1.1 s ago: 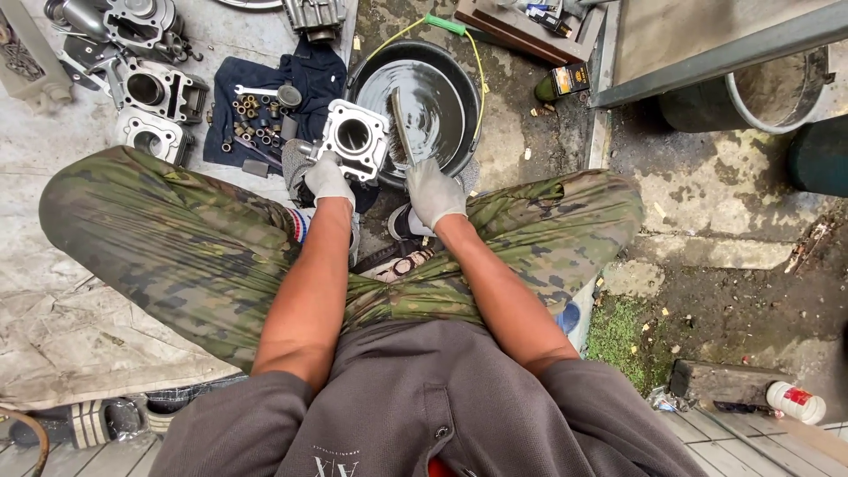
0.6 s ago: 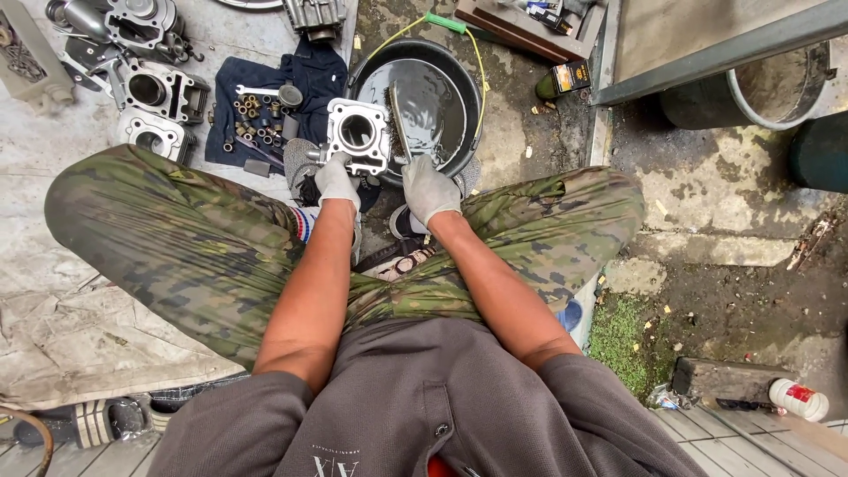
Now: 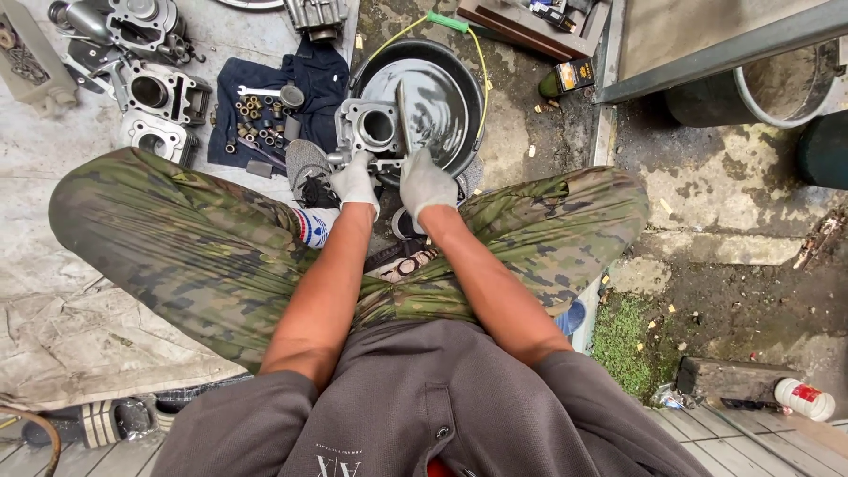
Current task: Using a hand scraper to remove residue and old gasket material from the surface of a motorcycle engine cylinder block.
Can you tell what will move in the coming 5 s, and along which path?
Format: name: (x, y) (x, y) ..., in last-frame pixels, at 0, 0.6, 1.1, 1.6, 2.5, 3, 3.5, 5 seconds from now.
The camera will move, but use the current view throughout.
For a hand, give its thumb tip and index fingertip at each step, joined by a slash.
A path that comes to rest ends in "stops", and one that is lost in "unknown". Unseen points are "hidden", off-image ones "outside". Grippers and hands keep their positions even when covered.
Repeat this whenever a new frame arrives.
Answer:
long-handled wire brush: (403, 121) (396, 135) (395, 114) (396, 105) (400, 112) (396, 127) (396, 112) (392, 123)

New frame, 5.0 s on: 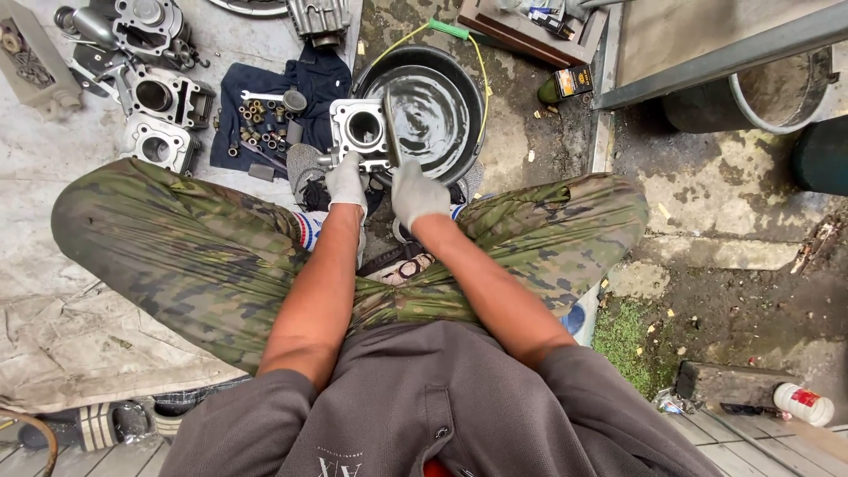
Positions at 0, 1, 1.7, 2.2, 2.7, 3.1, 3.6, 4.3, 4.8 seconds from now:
long-handled wire brush: (392, 129) (392, 132) (392, 123) (398, 118) (406, 118) (402, 115) (399, 112) (391, 111) (385, 130)
right hand: (401, 174)/(409, 179) (399, 172)/(407, 179) (401, 166)/(409, 171) (405, 162)/(419, 167) (407, 168)/(410, 169) (414, 167)/(410, 171) (415, 161)/(411, 169) (402, 155)/(408, 163) (398, 174)/(406, 181)

